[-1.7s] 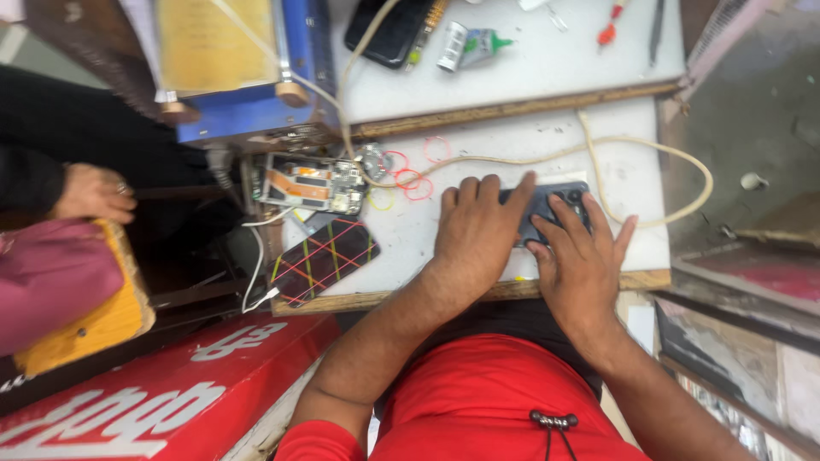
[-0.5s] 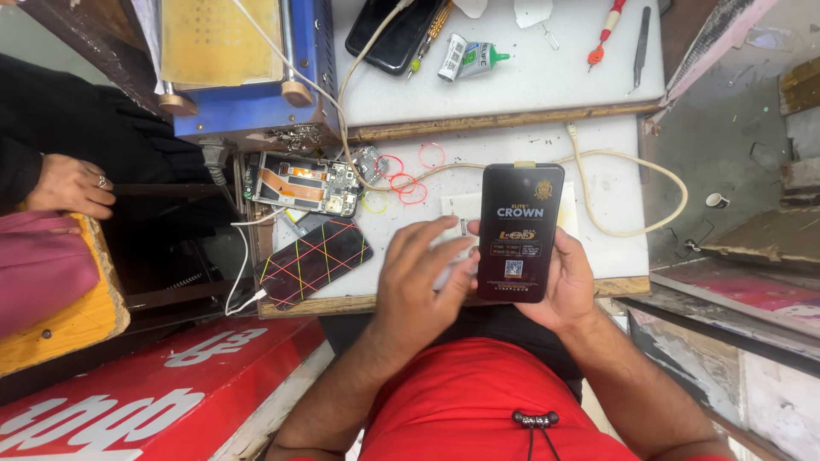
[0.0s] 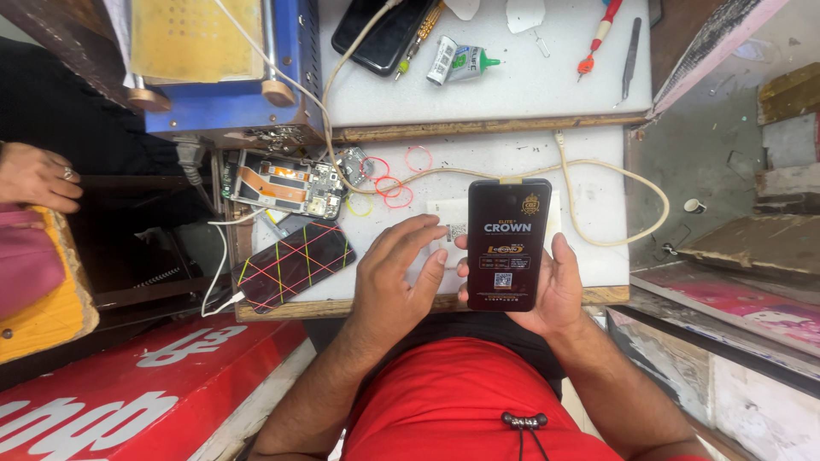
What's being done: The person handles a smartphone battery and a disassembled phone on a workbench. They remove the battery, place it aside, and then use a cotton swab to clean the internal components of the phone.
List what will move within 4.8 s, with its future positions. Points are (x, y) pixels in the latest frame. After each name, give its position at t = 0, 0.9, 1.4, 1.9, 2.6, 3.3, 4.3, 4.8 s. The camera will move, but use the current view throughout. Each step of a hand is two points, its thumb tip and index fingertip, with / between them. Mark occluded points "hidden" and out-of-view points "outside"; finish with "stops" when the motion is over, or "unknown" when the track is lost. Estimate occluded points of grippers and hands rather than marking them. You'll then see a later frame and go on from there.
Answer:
phone with Crown LCD replacement screen: (507, 245) (464, 260) (477, 277) (432, 303) (451, 245) (442, 247) (464, 239) (467, 245)
white packet with QR code: (448, 220) (448, 220) (448, 220) (448, 220) (561, 213) (559, 202) stops
left hand: (440, 255)/(440, 230) (459, 270)/(448, 216) (454, 283)/(430, 238) (387, 293)/(396, 283) (408, 245)/(415, 236) (401, 254)/(400, 220) (445, 271)/(451, 213) (448, 272)/(455, 219)
right hand: (564, 231)/(484, 220) (501, 275)/(472, 247) (495, 275)/(469, 244) (476, 270)/(449, 245) (599, 218)/(628, 186) (465, 279)/(443, 217) (506, 286)/(514, 199) (497, 284)/(501, 200)

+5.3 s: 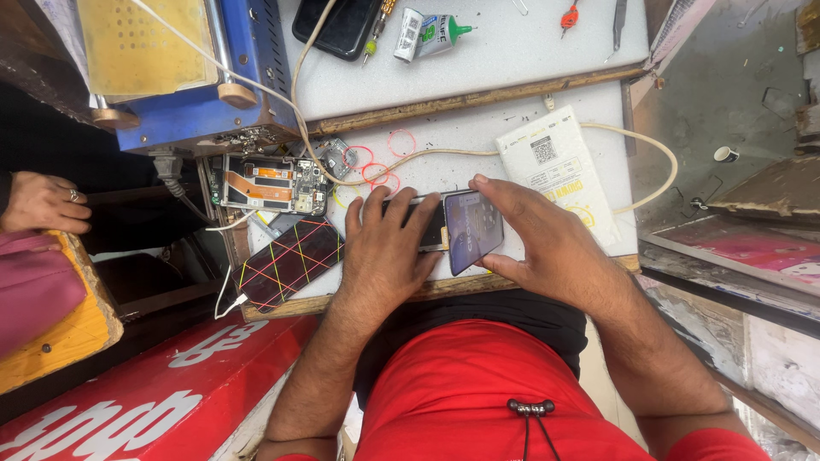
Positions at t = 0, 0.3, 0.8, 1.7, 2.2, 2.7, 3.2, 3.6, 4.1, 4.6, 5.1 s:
phone with Crown LCD replacement screen: (451, 228) (442, 227) (448, 227) (494, 217) (497, 217) (509, 213) (503, 215) (479, 216) (480, 227) (483, 219) (483, 219)
white packet with QR code: (557, 173) (557, 173) (557, 173) (557, 173) (557, 173) (557, 173) (593, 163) (587, 161) (559, 163) stops
left hand: (438, 258)/(434, 194) (430, 263)/(416, 196) (428, 264)/(420, 198) (488, 261)/(500, 195) (508, 249)/(521, 194) (517, 251)/(525, 195) (518, 250)/(526, 192) (419, 269)/(402, 204) (429, 273)/(420, 210) (293, 306)/(264, 250) (308, 291)/(273, 250)
right hand: (487, 265)/(481, 179) (495, 275)/(502, 189) (497, 281)/(508, 206) (596, 240)/(650, 149) (597, 211)/(620, 155) (612, 193)/(621, 150) (641, 207)/(684, 149) (631, 200)/(656, 166) (565, 223)/(575, 208) (463, 309)/(445, 306) (462, 291)/(445, 285)

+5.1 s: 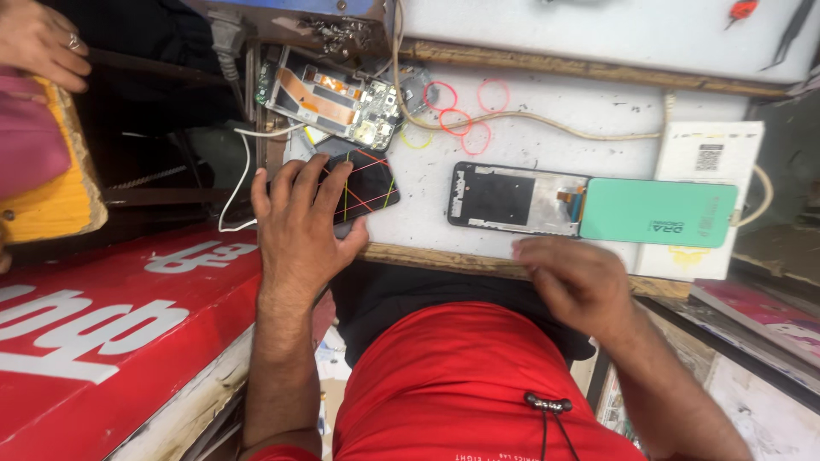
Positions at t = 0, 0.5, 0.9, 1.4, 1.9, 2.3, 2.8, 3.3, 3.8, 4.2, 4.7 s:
phone with Crown LCD replacement screen: (570, 205) (570, 205) (570, 205) (570, 205) (570, 205) (570, 205) (557, 185) (643, 184) (554, 184) (520, 186) (516, 179)
left hand: (361, 220)/(346, 164) (278, 215)/(263, 200) (449, 270)/(451, 257) (488, 272)/(484, 258) (482, 263)/(474, 252) (550, 236)/(555, 217) (642, 215)/(677, 184) (647, 234)/(682, 143) (581, 242)/(561, 135) (454, 202)/(427, 137) (476, 202)/(472, 146)
right hand: (535, 262)/(521, 251) (599, 9)/outside (624, 4)/outside (503, 243)/(514, 235) (583, 231)/(584, 237) (700, 213)/(777, 174) (728, 209)/(801, 173) (648, 232)/(728, 173) (585, 233)/(647, 115) (564, 232)/(563, 140) (546, 224)/(555, 154)

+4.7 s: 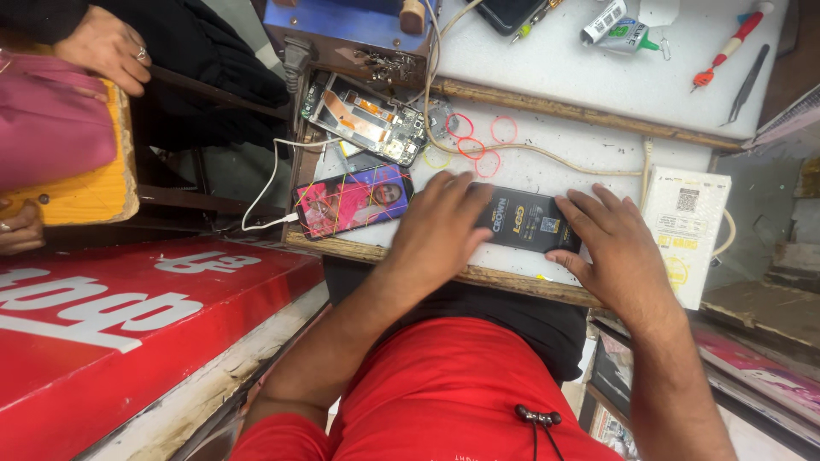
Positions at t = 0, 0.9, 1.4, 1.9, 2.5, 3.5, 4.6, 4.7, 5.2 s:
phone with Crown LCD replacement screen: (523, 219) (498, 229) (478, 251) (513, 307) (573, 238) (497, 240) (513, 240) (515, 241) (536, 252)
red rubber band: hidden hidden hidden (580, 255) (636, 222) (508, 215) (524, 241) (525, 242) (550, 249)
left hand: (487, 235)/(488, 184) (466, 251)/(462, 230) (455, 257)/(463, 220) (501, 303)/(520, 288) (527, 252)/(546, 238) (488, 232)/(492, 195) (512, 245)/(520, 212) (513, 246)/(519, 216) (529, 258)/(544, 229)
right hand: (549, 262)/(561, 199) (553, 202)/(548, 187) (502, 222)/(494, 218) (555, 258)/(547, 263) (673, 241)/(623, 187) (549, 229)/(571, 190) (555, 252)/(563, 222) (556, 252)/(567, 223) (551, 266)/(561, 241)

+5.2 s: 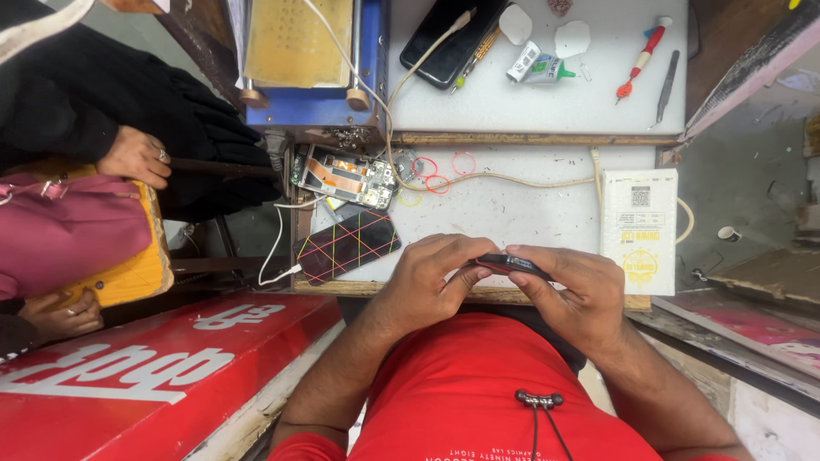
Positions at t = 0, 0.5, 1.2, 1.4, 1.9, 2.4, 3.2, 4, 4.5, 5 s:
phone with Crown LCD replacement screen: (506, 265) (463, 247) (429, 268) (434, 269) (454, 258) (457, 250) (501, 209) (524, 217) (560, 107) (520, 119)
red rubber band: (507, 261) (498, 250) (427, 303) (428, 297) (442, 293) (456, 290) (504, 240) (523, 253) (556, 136) (523, 138)
left hand: (490, 273)/(493, 245) (429, 253)/(429, 231) (427, 254)/(430, 226) (434, 261)/(435, 237) (458, 268)/(455, 235) (473, 264)/(469, 237) (356, 281)/(343, 253) (445, 281)/(439, 244) (355, 275)/(339, 243) (350, 283)/(333, 235)
right hand: (515, 275)/(518, 251) (526, 248)/(532, 225) (476, 284)/(467, 260) (488, 266)/(483, 240) (503, 257)/(507, 239) (527, 222)/(534, 191) (587, 171)/(601, 134) (589, 177)/(611, 129) (620, 83)/(638, 41) unknown

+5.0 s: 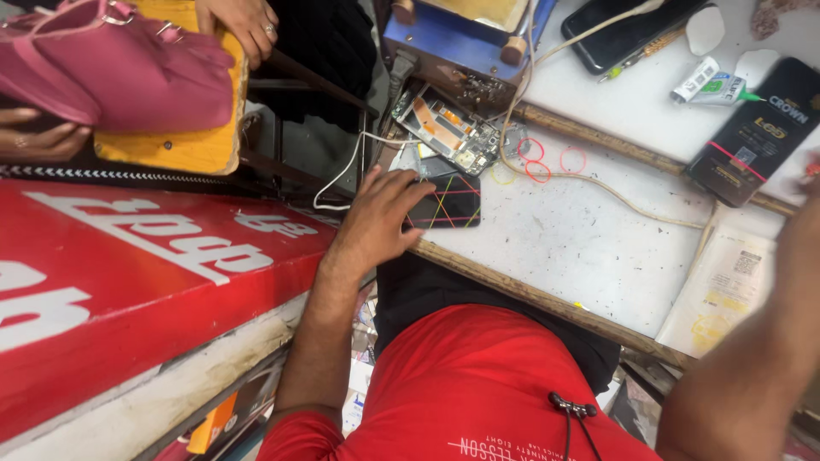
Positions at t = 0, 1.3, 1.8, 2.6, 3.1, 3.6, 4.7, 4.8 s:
phone wrapped in criss-crossed rubber bands: (438, 201) (479, 178) (488, 167) (404, 210) (276, 147) (239, 64) hidden hidden
white charging cable: (333, 207) (333, 207) (426, 231) (452, 202) (425, 222) (387, 290) (542, 315) hidden
disassembled phone with orange flex cable: (448, 128) (448, 128) (448, 128) (448, 128) (448, 128) (448, 128) (447, 116) (442, 111)
left hand: (423, 234)/(431, 181) (477, 229)/(433, 172) (440, 227)/(431, 211) (397, 215)/(411, 194) (276, 160)/(279, 135) (219, 72)/(230, 45) (472, 165)/(469, 133) (464, 152)/(460, 127)

